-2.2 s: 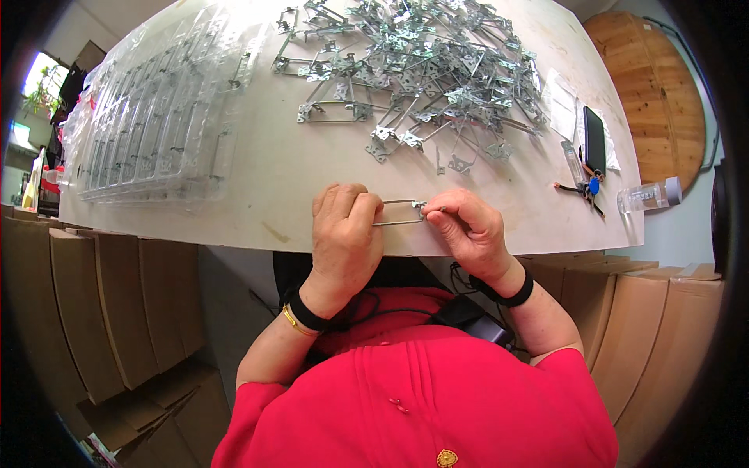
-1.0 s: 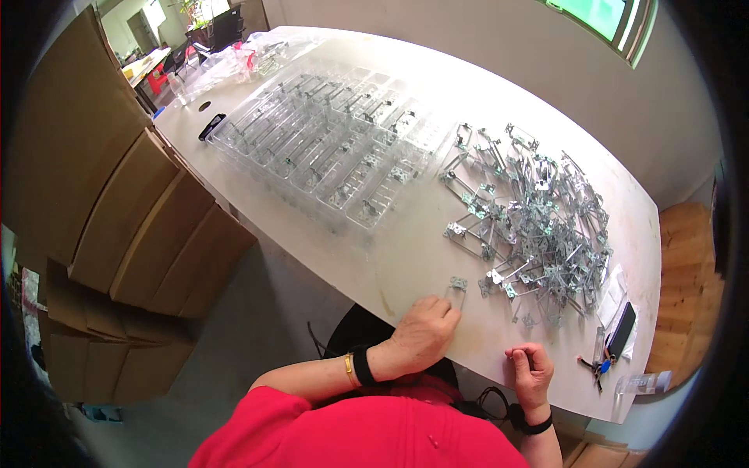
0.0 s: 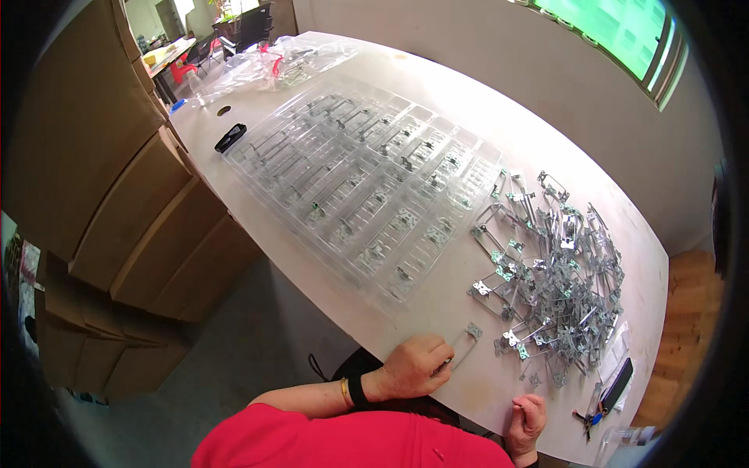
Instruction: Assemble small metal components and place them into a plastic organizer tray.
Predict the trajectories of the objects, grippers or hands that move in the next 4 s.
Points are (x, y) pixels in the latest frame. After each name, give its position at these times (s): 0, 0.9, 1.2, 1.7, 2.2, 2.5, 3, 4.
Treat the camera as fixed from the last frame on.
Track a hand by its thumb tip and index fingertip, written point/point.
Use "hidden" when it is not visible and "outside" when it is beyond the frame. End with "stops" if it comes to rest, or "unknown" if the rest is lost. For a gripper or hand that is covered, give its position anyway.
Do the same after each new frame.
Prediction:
rectangular metal bracket with end plates: (459, 350) (459, 346) (460, 343) (478, 321) (462, 165) (461, 169) (459, 176) (470, 184)
left hand: (449, 363)/(447, 357) (450, 359)/(448, 352) (449, 354)/(446, 349) (477, 311)/(469, 313) (447, 172)/(444, 172) (442, 169)/(439, 165) (441, 170)/(433, 169) (467, 191)/(454, 187)

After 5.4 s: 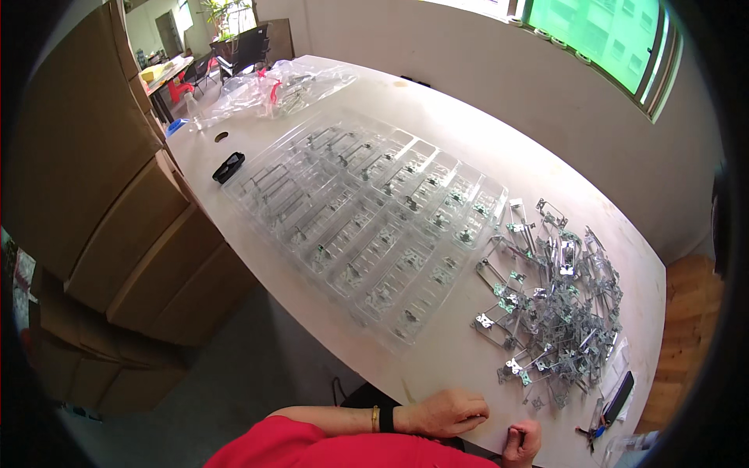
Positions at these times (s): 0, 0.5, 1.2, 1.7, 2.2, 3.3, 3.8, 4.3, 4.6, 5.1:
left hand: (482, 420)/(482, 416) (485, 426)/(480, 421) (489, 424)/(475, 421) (489, 422)/(475, 420) (487, 421)/(482, 414) (491, 426)/(474, 422) (493, 424)/(472, 421) (494, 422)/(473, 420) (493, 420)/(472, 418) (487, 416)/(463, 414)

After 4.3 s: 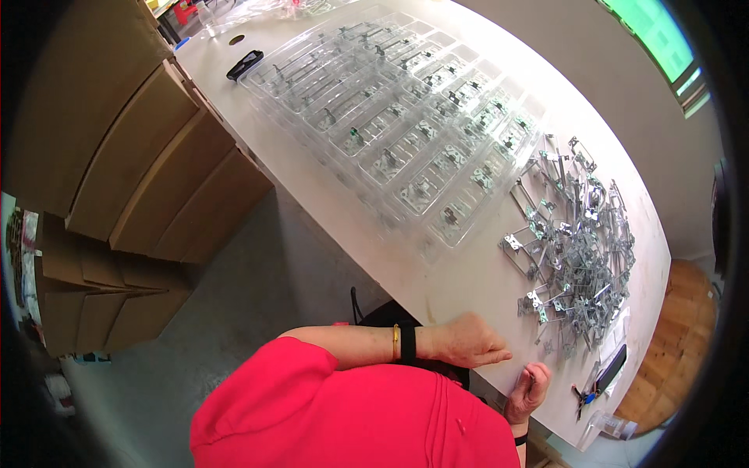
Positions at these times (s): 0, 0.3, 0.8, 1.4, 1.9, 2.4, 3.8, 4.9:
rectangular metal bracket with end plates: (549, 290) (549, 290) (549, 290) (549, 290) (548, 291) (548, 303) (495, 336) (492, 328)
left hand: (506, 359)/(484, 354) (505, 357)/(484, 351) (500, 352)/(476, 345) (496, 340)/(477, 336) (517, 306)/(521, 292) (529, 303)/(531, 296) (459, 333)/(479, 323) (479, 334)/(479, 306)
right hand: (525, 371)/(527, 368) (523, 368)/(526, 366) (518, 366)/(522, 366) (506, 369)/(513, 370) (504, 369)/(511, 369) (504, 370)/(512, 370) (514, 367)/(522, 362) (515, 367)/(521, 363)

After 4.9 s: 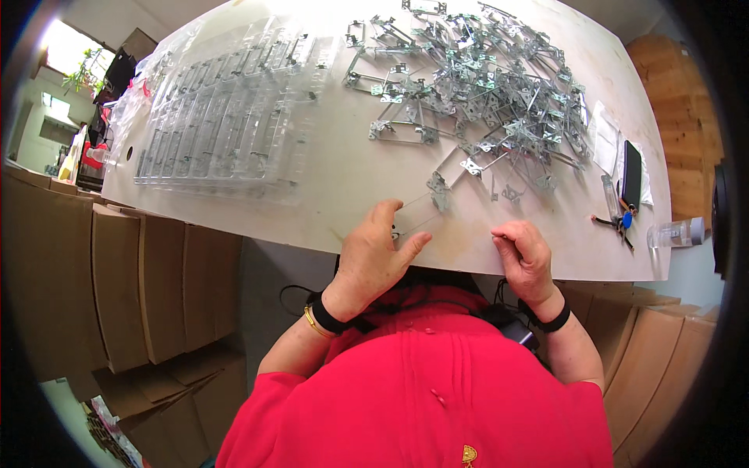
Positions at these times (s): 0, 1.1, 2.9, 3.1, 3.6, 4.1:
rectangular metal bracket with end plates: (417, 218) (428, 237) (427, 240) (427, 241) (431, 245) (432, 245)
small thin metal pin tool: (494, 235) (465, 226) (463, 227) (462, 226) (471, 224) (464, 222)
left hand: (421, 231)/(401, 206) (422, 253)/(413, 223) (422, 254)/(415, 227) (423, 254)/(415, 227) stops
right hand: (498, 239)/(499, 232) (472, 227)/(474, 221) (465, 230)/(469, 225) (466, 231)/(468, 226) (476, 222)/(480, 217) (469, 222)/(472, 218)

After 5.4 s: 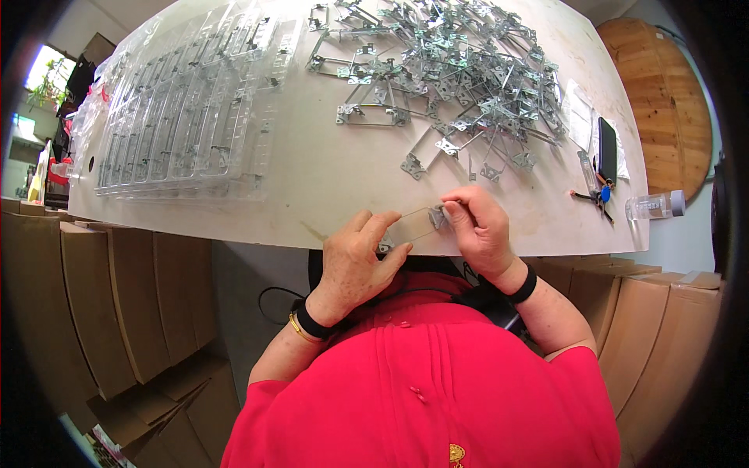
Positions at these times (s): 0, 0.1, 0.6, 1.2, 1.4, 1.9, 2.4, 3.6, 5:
rectangular metal bracket with end plates: (411, 232) (410, 231) (405, 212) (406, 216) (411, 217) (410, 212) (409, 215) (411, 221) (421, 229)
small thin metal pin tool: (442, 205) (449, 206) (431, 217) (433, 214) (431, 211) (434, 210) (443, 204) stops
left hand: (403, 245)/(397, 215) (401, 245)/(396, 213) (389, 216)/(372, 187) (395, 204)/(391, 179) (405, 206)/(398, 183) (409, 230)/(403, 187) (403, 232)/(407, 200) (402, 238)/(410, 201) (411, 247)/(424, 210)
right hand: (449, 204)/(451, 203) (453, 201)/(455, 199) (437, 220)/(441, 216) (436, 219)/(437, 210) (437, 219)/(436, 209) (439, 215)/(442, 206) (450, 205)/(453, 196) (446, 208)/(450, 201) (449, 202)/(455, 198)

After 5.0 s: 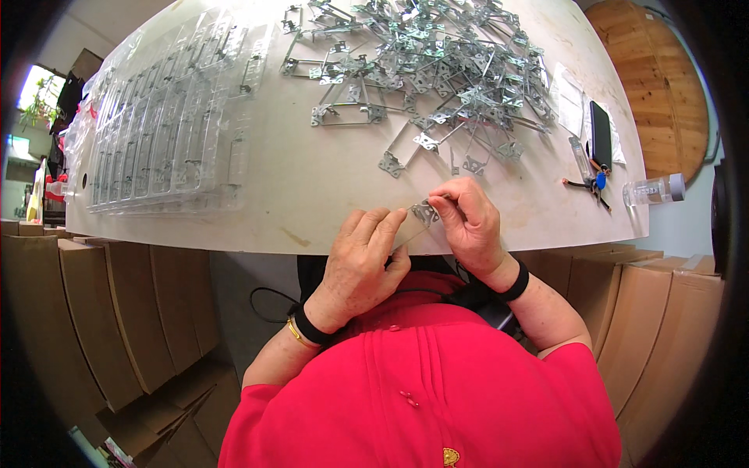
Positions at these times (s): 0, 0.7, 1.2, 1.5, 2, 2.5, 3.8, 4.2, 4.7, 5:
rectangular metal bracket with end plates: (405, 228) (405, 227) (395, 217) (397, 227) (403, 224) (395, 229) stops
left hand: (395, 247)/(404, 209) (395, 246)/(404, 208) (383, 226)/(395, 204) (388, 232)/(393, 215) (401, 243)/(399, 215) (294, 193)/(271, 170) (228, 186)/(207, 183) (229, 186)/(206, 183) (344, 212)/(340, 207) (378, 233)/(373, 227)

